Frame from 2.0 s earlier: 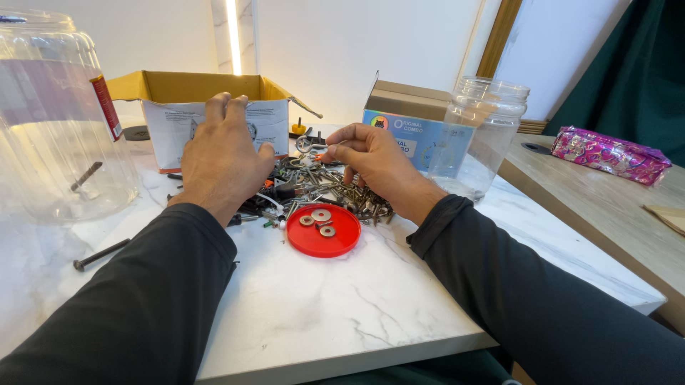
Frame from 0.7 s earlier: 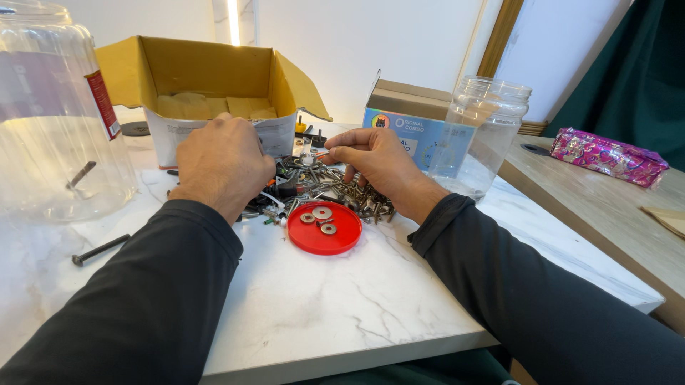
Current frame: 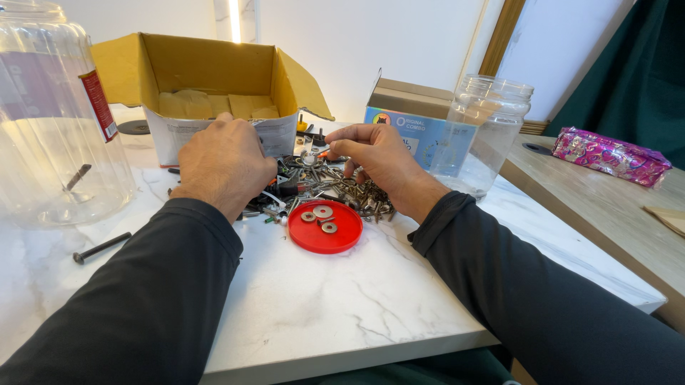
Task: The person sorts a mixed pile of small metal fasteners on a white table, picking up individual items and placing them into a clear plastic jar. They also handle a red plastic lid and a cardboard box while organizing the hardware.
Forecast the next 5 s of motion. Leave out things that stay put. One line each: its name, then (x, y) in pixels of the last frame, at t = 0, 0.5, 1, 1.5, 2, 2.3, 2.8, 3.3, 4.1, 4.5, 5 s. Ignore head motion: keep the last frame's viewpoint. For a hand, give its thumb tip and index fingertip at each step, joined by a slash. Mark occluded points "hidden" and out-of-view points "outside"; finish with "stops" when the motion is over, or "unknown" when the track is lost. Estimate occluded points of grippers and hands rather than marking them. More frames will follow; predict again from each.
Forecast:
white cardboard box with yellow interior: (214, 101) (214, 100) (215, 97) (215, 94) (214, 95) (216, 96) (213, 104) (213, 116) stops
silver metal hook: (319, 150) (319, 151) (319, 152) (319, 152) (285, 106) (283, 111) hidden hidden hidden hidden hidden
small silver screw: hidden hidden hidden hidden hidden hidden hidden hidden (320, 165) (323, 150) (328, 137)
left hand: (265, 163)/(251, 153) (264, 166)/(252, 155) (263, 171)/(244, 154) (260, 166)/(243, 158) (262, 166)/(244, 152) (263, 166)/(245, 153) (269, 166)/(254, 154) (277, 151)/(260, 114) (306, 175)/(302, 165) (315, 164)/(311, 155) (316, 142)/(315, 144)
right hand: (333, 147)/(326, 145) (332, 151)/(326, 149) (329, 153)/(325, 152) (330, 153)/(325, 153) (316, 110)/(303, 105) (306, 113)/(298, 108) (293, 124)/(287, 105) (322, 179)/(315, 168) (326, 168)/(327, 162) (326, 153)/(327, 146) (334, 139)/(335, 134)

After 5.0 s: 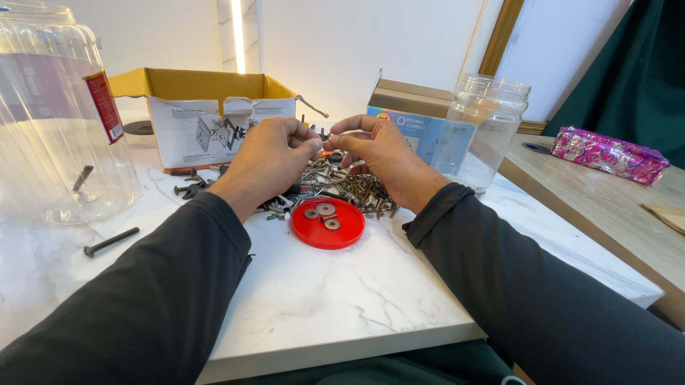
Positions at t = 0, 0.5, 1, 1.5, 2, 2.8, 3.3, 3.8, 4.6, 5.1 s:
small thin nail: (321, 142) (340, 168) (334, 202) (328, 211) (328, 211) (328, 211) hidden hidden hidden hidden
small silver screw: (329, 138) (348, 136) (345, 139) (345, 142) (343, 142) (329, 135) (416, 64) (500, 54) hidden hidden
left hand: (317, 142)/(316, 145) (332, 166)/(332, 169) (334, 198)/(330, 194) (310, 166)/(315, 165) (296, 151)/(303, 156) (324, 139)/(319, 140) (325, 158)/(320, 152) (323, 158)/(318, 155) (307, 176)/(295, 145) (302, 174)/(295, 174)
right hand: (335, 140)/(336, 135) (356, 137)/(347, 133) (352, 137)/(343, 135) (352, 143)/(342, 141) (343, 146)/(339, 139) (341, 127)/(340, 126) (414, 73)/(415, 61) (503, 60)/(497, 59) (352, 106)/(354, 81) (326, 178)/(320, 175)

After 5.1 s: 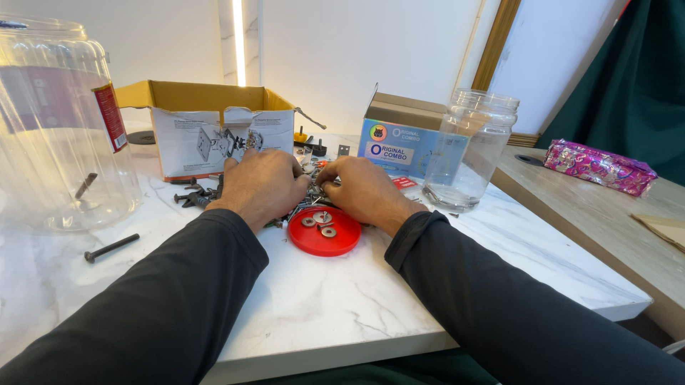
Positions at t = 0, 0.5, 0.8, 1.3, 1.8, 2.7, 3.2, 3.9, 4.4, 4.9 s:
silver metal screw: hidden hidden (316, 182) (318, 161) (323, 147) (372, 102) (509, 52) hidden hidden hidden
left hand: (303, 184)/(296, 184) (305, 184)/(299, 187) (306, 185)/(301, 186) (311, 166)/(313, 150) (313, 148)/(316, 147) (324, 146)/(311, 152) (317, 144)/(301, 154) (317, 149)/(304, 157) (308, 163)/(297, 157) (302, 183)/(300, 183)
right hand: (327, 188)/(320, 186) (321, 190)/(316, 185) (320, 186)/(320, 184) (326, 167)/(328, 158) (328, 150)/(327, 147) (367, 111)/(363, 87) (505, 65)/(503, 43) (461, 101)/(466, 85) (333, 158)/(337, 134) (327, 189)/(320, 187)

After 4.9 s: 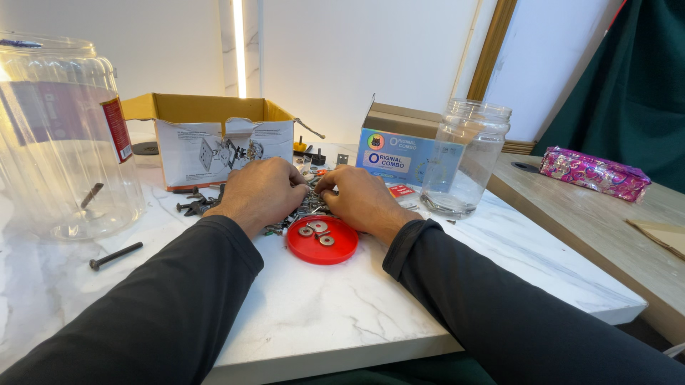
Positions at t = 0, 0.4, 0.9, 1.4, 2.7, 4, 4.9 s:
silver metal screw: hidden hidden hidden (309, 165) (316, 151) (383, 120) (481, 88)
left hand: (301, 189)/(300, 190) (300, 189)/(298, 188) (294, 189)/(303, 189) (295, 161)/(299, 159) (314, 157)/(316, 147) (344, 175)/(322, 183) (338, 184)/(323, 188)
right hand: (325, 196)/(319, 194) (326, 195)/(318, 192) (325, 193)/(315, 193) (315, 182)/(316, 165) (325, 156)/(321, 146) (382, 128)/(384, 118) (476, 89)/(473, 87)

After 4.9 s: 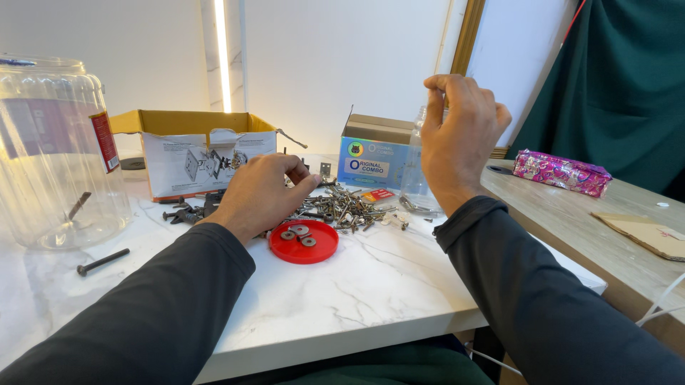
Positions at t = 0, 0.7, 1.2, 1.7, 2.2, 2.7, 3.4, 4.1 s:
left hand: (315, 182)/(302, 187) (317, 183)/(304, 185) (323, 202)/(312, 196) (299, 197)/(301, 194) (299, 199)/(299, 199) (300, 198)/(298, 197) (319, 180)/(305, 168) (305, 160)/(307, 160)
right hand: (432, 91)/(430, 89) (436, 102)/(438, 93) (381, 107)/(383, 101) (314, 196)/(309, 187) (319, 195)/(309, 186) (320, 189)/(308, 182) (316, 160)/(319, 154) (318, 154)/(321, 151)

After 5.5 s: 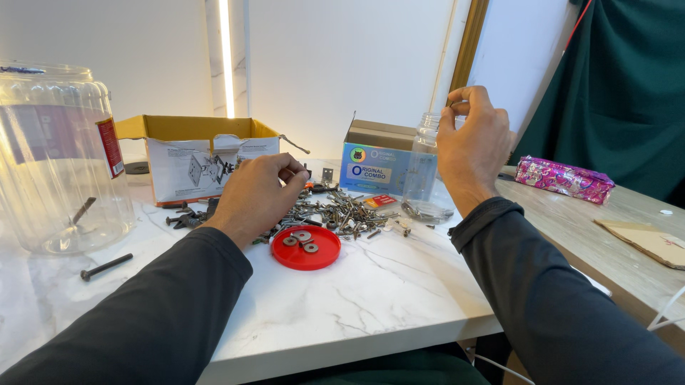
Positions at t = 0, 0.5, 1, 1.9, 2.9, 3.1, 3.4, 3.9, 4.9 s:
slim metal fastener: hidden hidden hidden hidden (314, 175) (308, 173) (299, 167) (298, 173) (292, 176)
left hand: (302, 176)/(299, 180) (303, 177)/(301, 178) (304, 179)/(302, 179) (311, 208)/(310, 202) (314, 181)/(307, 181) (310, 178)/(300, 171) (300, 177)/(293, 162) (299, 177)/(292, 176) (289, 185)/(284, 182)
right hand: (446, 112)/(452, 102) (438, 120)/(442, 111) (415, 121)/(416, 109) (323, 205)/(323, 199) (318, 168)/(317, 174) (319, 162)/(316, 172) (317, 161)/(314, 169) (314, 161)/(313, 170) (313, 178)/(320, 198)

